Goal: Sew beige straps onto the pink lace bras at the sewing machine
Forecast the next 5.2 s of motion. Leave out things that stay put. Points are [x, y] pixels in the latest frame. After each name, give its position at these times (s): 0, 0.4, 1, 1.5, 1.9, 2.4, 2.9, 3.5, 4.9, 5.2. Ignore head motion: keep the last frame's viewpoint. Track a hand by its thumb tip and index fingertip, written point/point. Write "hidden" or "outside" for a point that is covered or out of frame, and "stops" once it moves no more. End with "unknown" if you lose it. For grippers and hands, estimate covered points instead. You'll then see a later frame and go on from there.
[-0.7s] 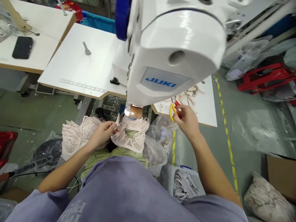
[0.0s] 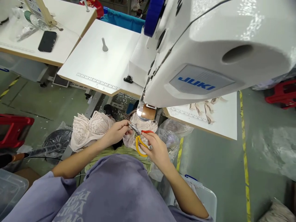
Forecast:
red and yellow scissors: [141, 140] [143, 145] [143, 142] [179, 116] [190, 103] stops
pink lace bra: [132, 138] [133, 136] [132, 138] [136, 137] [133, 139] [149, 142] [155, 123] [155, 122] [157, 122] [157, 124]
left hand: [130, 127]/[131, 132] [132, 123]/[129, 130] [131, 123]/[129, 131] [125, 121]/[128, 118] [126, 123]/[126, 126] [146, 125]/[142, 133] [145, 116]/[145, 111] [144, 115]/[144, 111] [146, 118]/[147, 115] [143, 117]/[145, 114]
right hand: [142, 144]/[141, 134] [142, 149]/[144, 138] [143, 143]/[141, 135] [176, 118]/[180, 114] [140, 138]/[138, 129] [156, 121]/[154, 122] [156, 104]/[155, 103] [155, 101]/[154, 104] [159, 102]/[157, 102] [159, 99]/[157, 99]

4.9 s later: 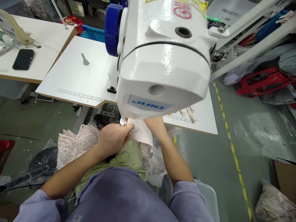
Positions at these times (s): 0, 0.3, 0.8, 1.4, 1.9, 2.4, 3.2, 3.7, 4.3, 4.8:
pink lace bra: [141, 133] [141, 134] [133, 150] [128, 153] [129, 154] [108, 149] [122, 151] [123, 159] [124, 172] [125, 164]
beige strap: hidden hidden hidden hidden hidden hidden hidden hidden [130, 147] [140, 135]
left hand: [129, 130]/[131, 127] [126, 130]/[128, 126] [124, 142]/[125, 132] [123, 145]/[120, 150] [124, 152]/[122, 154] unknown
right hand: [140, 112]/[139, 112] [140, 110]/[139, 110] [139, 132]/[138, 132] [133, 165]/[127, 168] [139, 158]/[133, 156] [154, 154]/[153, 157] [178, 102]/[175, 102] unknown

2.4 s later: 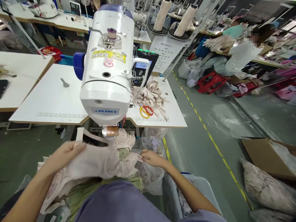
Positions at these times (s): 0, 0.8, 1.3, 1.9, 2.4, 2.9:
pink lace bra: [97, 165] [109, 161] [110, 169] [113, 181] [112, 172] [119, 171]
beige strap: hidden hidden hidden [116, 155] [122, 141] [117, 149]
right hand: [143, 158]/[142, 162] [149, 108]/[148, 109] unknown

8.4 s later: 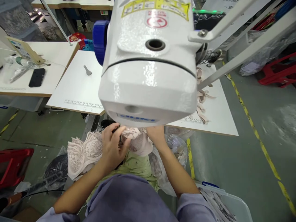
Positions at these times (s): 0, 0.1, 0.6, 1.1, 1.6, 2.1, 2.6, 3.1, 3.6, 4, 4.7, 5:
pink lace bra: [136, 141] [135, 141] [131, 141] [133, 141] [127, 173] [132, 156] [129, 159] [136, 165] [135, 156] [124, 144] [119, 144] [117, 143]
beige strap: hidden hidden hidden hidden [147, 165] [80, 126] [119, 145] [129, 156] [130, 148] [130, 150] [136, 151] [130, 153]
left hand: [128, 138]/[124, 126] [122, 133]/[120, 122] [126, 136]/[123, 134] [124, 136]/[122, 137] [129, 153]/[131, 163] [53, 108]/[52, 110] [116, 145]/[117, 150] [129, 157]/[125, 163] [127, 151]/[125, 151] [128, 151]/[133, 149] [125, 156]/[127, 158] [125, 149]/[128, 151]
right hand: [144, 116]/[142, 112] [146, 122]/[146, 118] [139, 142]/[141, 132] [144, 144]/[143, 134] [130, 183]/[130, 184] [153, 161]/[150, 163] [134, 152]/[132, 152] [128, 156]/[130, 156] [135, 146]/[135, 149] [131, 151]/[131, 151] [138, 156]/[139, 155] [134, 157]/[130, 155]

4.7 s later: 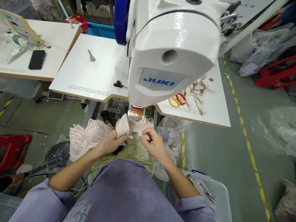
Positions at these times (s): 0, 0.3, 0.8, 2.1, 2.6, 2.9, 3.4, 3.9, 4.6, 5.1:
pink lace bra: [123, 127] [121, 125] [123, 127] [125, 126] [129, 126] [129, 126] [128, 128] [132, 133] [125, 112] [124, 113]
beige strap: [139, 134] [134, 134] [135, 133] [139, 133] [141, 135] [140, 133] [138, 132] [152, 140] [142, 114] [141, 114]
left hand: [129, 137]/[130, 139] [130, 131]/[131, 133] [132, 135]/[131, 136] [133, 135]/[129, 137] [137, 138]/[132, 141] [138, 136]/[132, 138] [138, 132]/[136, 130] [103, 132]/[120, 118] [126, 128]/[132, 119] [133, 127]/[139, 114]
right hand: [141, 138]/[141, 137] [138, 138]/[134, 136] [135, 135]/[134, 134] [143, 135]/[143, 133] [142, 138]/[142, 136] [139, 136]/[139, 136] [137, 134]/[136, 134] [143, 130]/[140, 128] [143, 114]/[145, 119] [142, 113]/[139, 114]

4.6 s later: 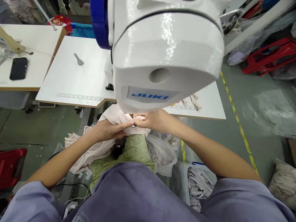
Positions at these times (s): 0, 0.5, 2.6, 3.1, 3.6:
pink lace bra: [120, 119] [119, 120] [116, 117] [118, 119] [114, 117]
left hand: [123, 135]/[129, 125] [130, 134]/[135, 119] [129, 129]/[132, 117] stops
right hand: [139, 120]/[142, 125] [138, 119]/[135, 119] unknown

